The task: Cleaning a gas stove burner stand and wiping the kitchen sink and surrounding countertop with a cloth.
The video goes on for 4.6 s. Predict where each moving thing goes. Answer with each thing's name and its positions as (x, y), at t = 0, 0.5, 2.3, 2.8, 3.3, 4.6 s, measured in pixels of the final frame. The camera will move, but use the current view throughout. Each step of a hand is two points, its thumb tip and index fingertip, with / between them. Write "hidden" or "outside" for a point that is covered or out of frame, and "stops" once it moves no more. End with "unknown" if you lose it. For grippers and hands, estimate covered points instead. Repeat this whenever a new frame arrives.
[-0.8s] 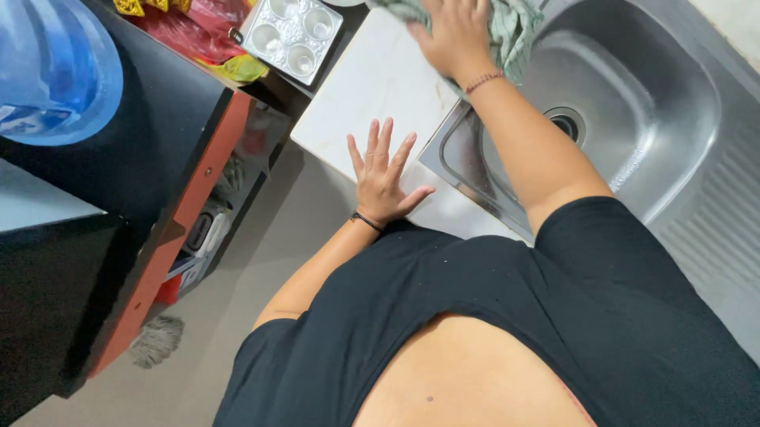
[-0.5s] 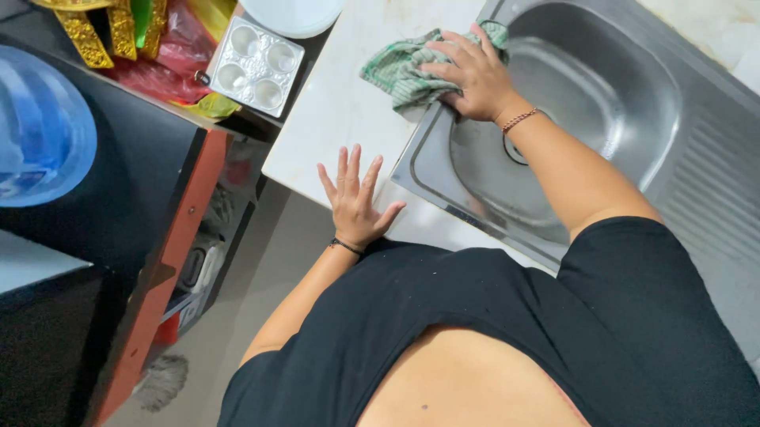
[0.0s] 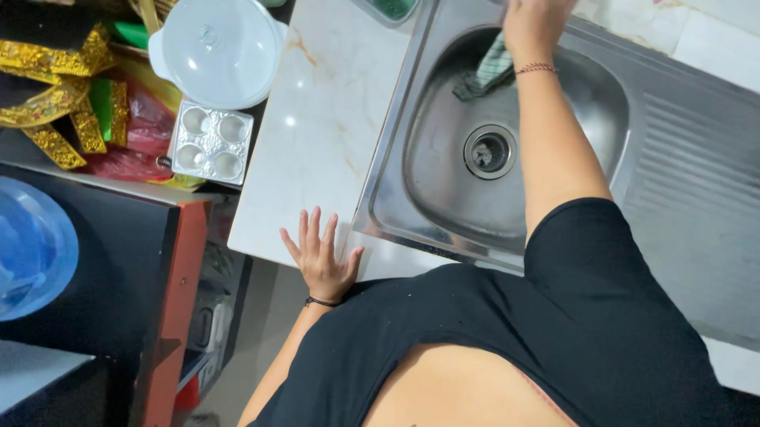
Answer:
green checked cloth: (506, 138) (627, 155) (616, 170) (643, 259) (669, 346) outside
left hand: (363, 244)/(336, 216) (358, 248)/(337, 218) (469, 321)/(447, 292) (453, 290)/(439, 261) (470, 275)/(463, 249) (530, 386)/(524, 353)

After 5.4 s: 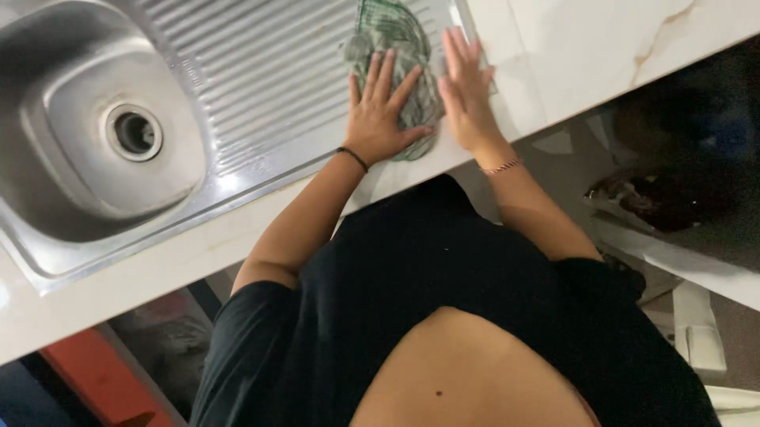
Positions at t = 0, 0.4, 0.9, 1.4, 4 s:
green checked cloth: (394, 71) outside outside (467, 77) outside
left hand: (429, 132)/(417, 62) outside outside (377, 34)/(398, 20) (379, 93)/(372, 76)
right hand: (440, 79)/(443, 37) (388, 139)/(410, 110) (333, 151)/(373, 113) (441, 78)/(460, 25) outside

